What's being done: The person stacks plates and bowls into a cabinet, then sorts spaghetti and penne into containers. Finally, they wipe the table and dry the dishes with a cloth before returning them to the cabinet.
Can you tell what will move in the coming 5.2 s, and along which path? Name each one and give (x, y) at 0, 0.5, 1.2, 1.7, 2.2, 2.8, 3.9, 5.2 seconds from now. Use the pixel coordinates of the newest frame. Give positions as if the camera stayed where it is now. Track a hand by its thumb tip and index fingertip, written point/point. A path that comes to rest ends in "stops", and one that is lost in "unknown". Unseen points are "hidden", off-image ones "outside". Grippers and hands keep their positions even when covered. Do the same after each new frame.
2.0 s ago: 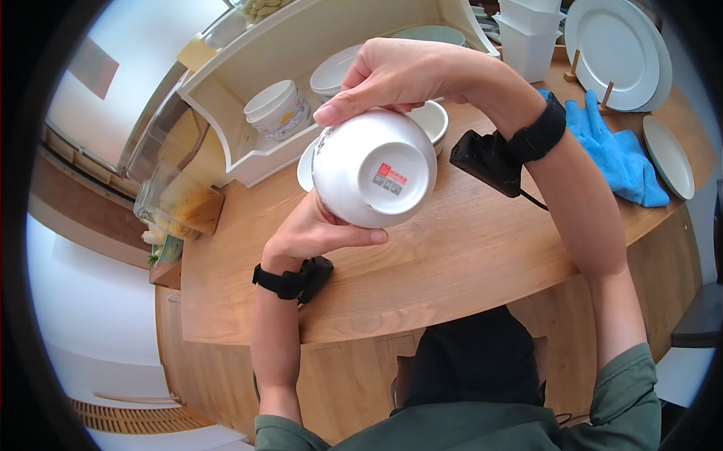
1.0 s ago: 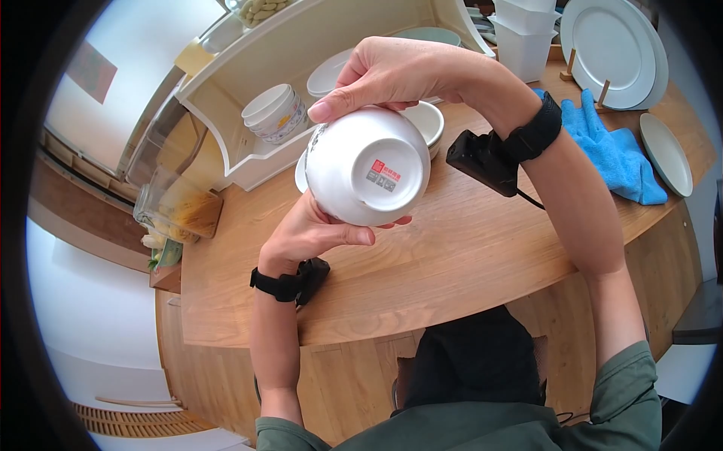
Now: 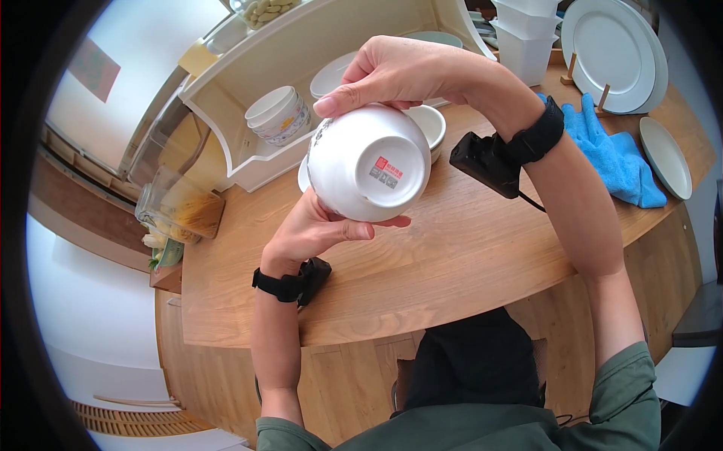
white bowl with grey floral rim: (368, 162) (368, 162) (368, 163) (310, 120) (281, 122) (281, 128) (246, 112) (225, 126)
left hand: (372, 236)/(385, 176) (376, 233)/(388, 177) (376, 232)/(388, 178) (323, 160)/(329, 138) (320, 158)/(318, 152) (305, 165)/(314, 155) (280, 158)/(260, 135) (307, 172)/(305, 164)
right hand: (317, 118)/(360, 125) (317, 117)/(361, 125) (317, 115)/(363, 123) (349, 76)/(366, 79) (344, 48)/(349, 49) (343, 80)/(349, 77) (285, 81)/(291, 92) (243, 137)/(250, 85)

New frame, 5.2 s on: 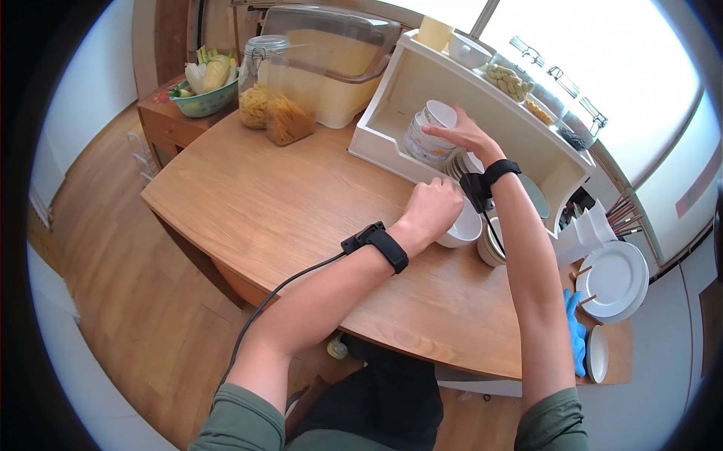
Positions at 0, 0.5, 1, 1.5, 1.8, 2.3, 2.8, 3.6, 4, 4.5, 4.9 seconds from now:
white bowl with red flowers: (462, 227) (462, 227) (462, 227) (462, 227) (462, 227) (452, 212) (487, 115) (448, 113) (476, 114) (452, 243) (439, 248)
left hand: (442, 202)/(446, 197) (443, 204)/(447, 200) (443, 204)/(447, 200) (437, 199)/(436, 193) (418, 213)/(417, 211) (417, 210)/(413, 202) (412, 213)/(412, 209) (416, 211)/(412, 211) (414, 209)/(412, 207) (406, 196)/(402, 192) (417, 193)/(405, 181)
right hand: (424, 129)/(447, 101) (430, 129)/(451, 108) (429, 125)/(454, 108) (455, 129)/(475, 113) (452, 244)/(457, 231) (461, 238)/(467, 239) (508, 134)/(514, 132) (460, 128)/(460, 120) (495, 135)/(499, 134) (465, 275)/(467, 270) (463, 282)/(463, 265)

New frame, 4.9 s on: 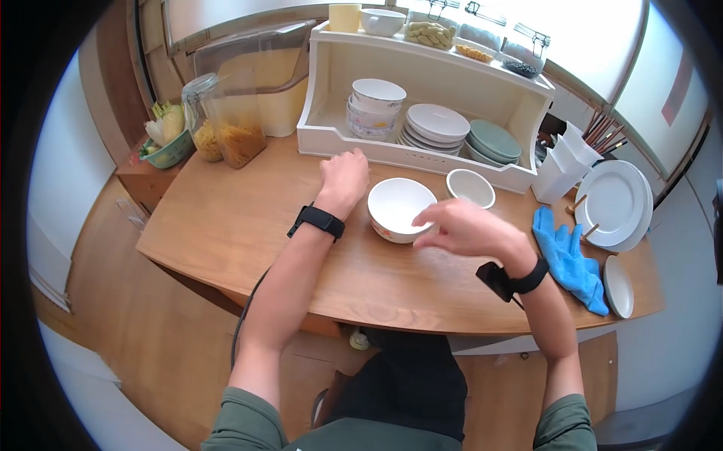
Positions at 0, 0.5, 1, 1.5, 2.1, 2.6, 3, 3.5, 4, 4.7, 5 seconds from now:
white bowl with grey floral rim: (378, 94) (378, 94) (368, 91) (373, 84) (415, 168) (402, 197) (402, 197) (401, 202) (406, 199) (386, 83) (378, 75)
white bowl with red flowers: (401, 210) (401, 210) (401, 210) (401, 210) (401, 210) (401, 210) (401, 210) (394, 230) (401, 223) (386, 105) (376, 92)
white bowl with blue motif: (375, 107) (375, 107) (364, 103) (369, 97) (403, 191) (395, 218) (395, 220) (394, 223) (401, 218) hidden hidden
left hand: (366, 171)/(352, 163) (375, 166)/(364, 160) (372, 169)/(363, 167) (365, 169)/(360, 167) (359, 169)/(358, 168) (363, 172)/(359, 169) (367, 173)/(362, 167) (372, 174)/(364, 170) (378, 183)/(370, 192) (374, 126)/(359, 100) (375, 155)/(377, 132)
right hand: (421, 244)/(420, 226) (386, 114)/(400, 84) (363, 110)/(381, 80) (365, 99)/(382, 72) (416, 201)/(416, 141) (409, 230)/(399, 180) (409, 238)/(399, 184) (405, 249)/(403, 188) (396, 245)/(431, 167) (379, 105)/(412, 71) (366, 94)/(403, 66)

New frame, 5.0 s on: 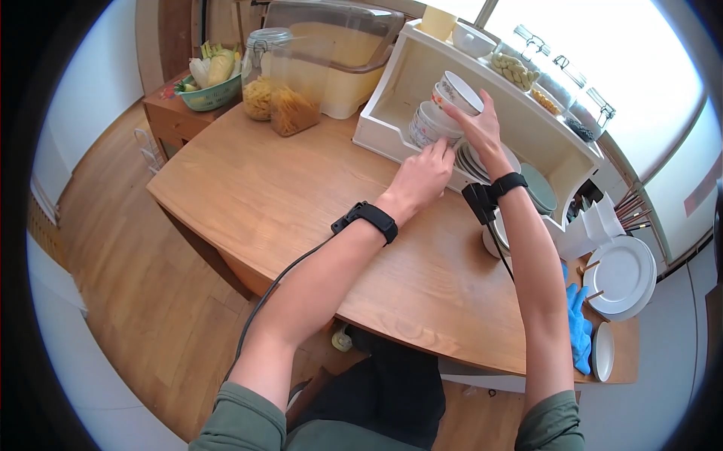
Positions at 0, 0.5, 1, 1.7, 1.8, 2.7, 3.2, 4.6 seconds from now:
white bowl with red flowers: (451, 108) (441, 116) (440, 115) (444, 118) (446, 122) (447, 124) (455, 117) (456, 113)
left hand: (437, 170)/(447, 149) (423, 186)/(428, 169) (423, 180)/(427, 168) (430, 130)/(413, 112) (434, 105)/(409, 91) (452, 88)/(431, 101) (457, 83)/(439, 96) (431, 163)/(418, 167)
right hand: (445, 108)/(483, 92) (436, 117)/(466, 101) (438, 122)/(457, 118) (459, 112)/(474, 109) (480, 114)/(487, 114) (567, 168)/(564, 160) (579, 170)/(573, 159) (497, 239)/(501, 196)

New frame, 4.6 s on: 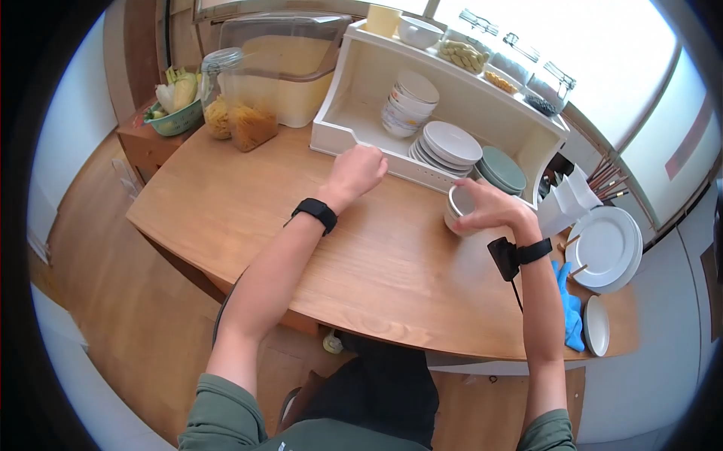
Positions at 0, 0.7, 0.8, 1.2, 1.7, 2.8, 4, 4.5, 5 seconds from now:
stack of small cream bowls: (462, 211) (356, 115) (354, 120) (359, 123) stops
clear spaghetti container: (251, 113) (251, 113) (251, 113) (251, 113) (251, 113) (351, 213) (356, 200) (355, 181) (337, 175)
small bunch of spaghetti strands: hidden hidden hidden hidden hidden hidden hidden (410, 196) (423, 217)
left hand: (384, 158)/(373, 164) (359, 185)/(359, 184) (358, 185)/(359, 185) (350, 179)/(349, 177) (249, 79)/(232, 67) (361, 270)/(388, 248) (397, 247)/(433, 208) (391, 219)/(418, 172) (363, 210)/(390, 172)
right hand: (459, 226)/(461, 182) (334, 114)/(361, 107) (331, 128)/(359, 113) (359, 115)/(377, 103) (471, 193)/(459, 189) (381, 255)/(371, 234) (408, 231)/(402, 219) (424, 203)/(416, 196) (453, 220)/(443, 218)

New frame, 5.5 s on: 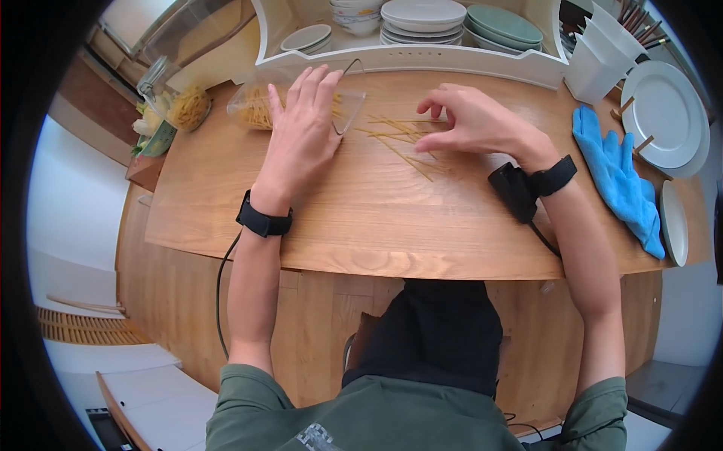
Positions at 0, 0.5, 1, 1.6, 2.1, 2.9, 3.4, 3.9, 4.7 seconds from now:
clear spaghetti container: (296, 106) (294, 101) (292, 96) (297, 99) (325, 96) (377, 84) (372, 56) (365, 56) (350, 75)
small bunch of spaghetti strands: (401, 132) (404, 130) (406, 130) (391, 120) (405, 117) (444, 127) stops
right hand: (422, 138)/(429, 114) (436, 131)/(442, 133) (445, 119)/(450, 121) (430, 135)/(418, 120) (428, 128)/(423, 108) (449, 69)/(431, 66) (462, 56)/(441, 45) (441, 70)/(433, 71) (409, 118)/(410, 78)

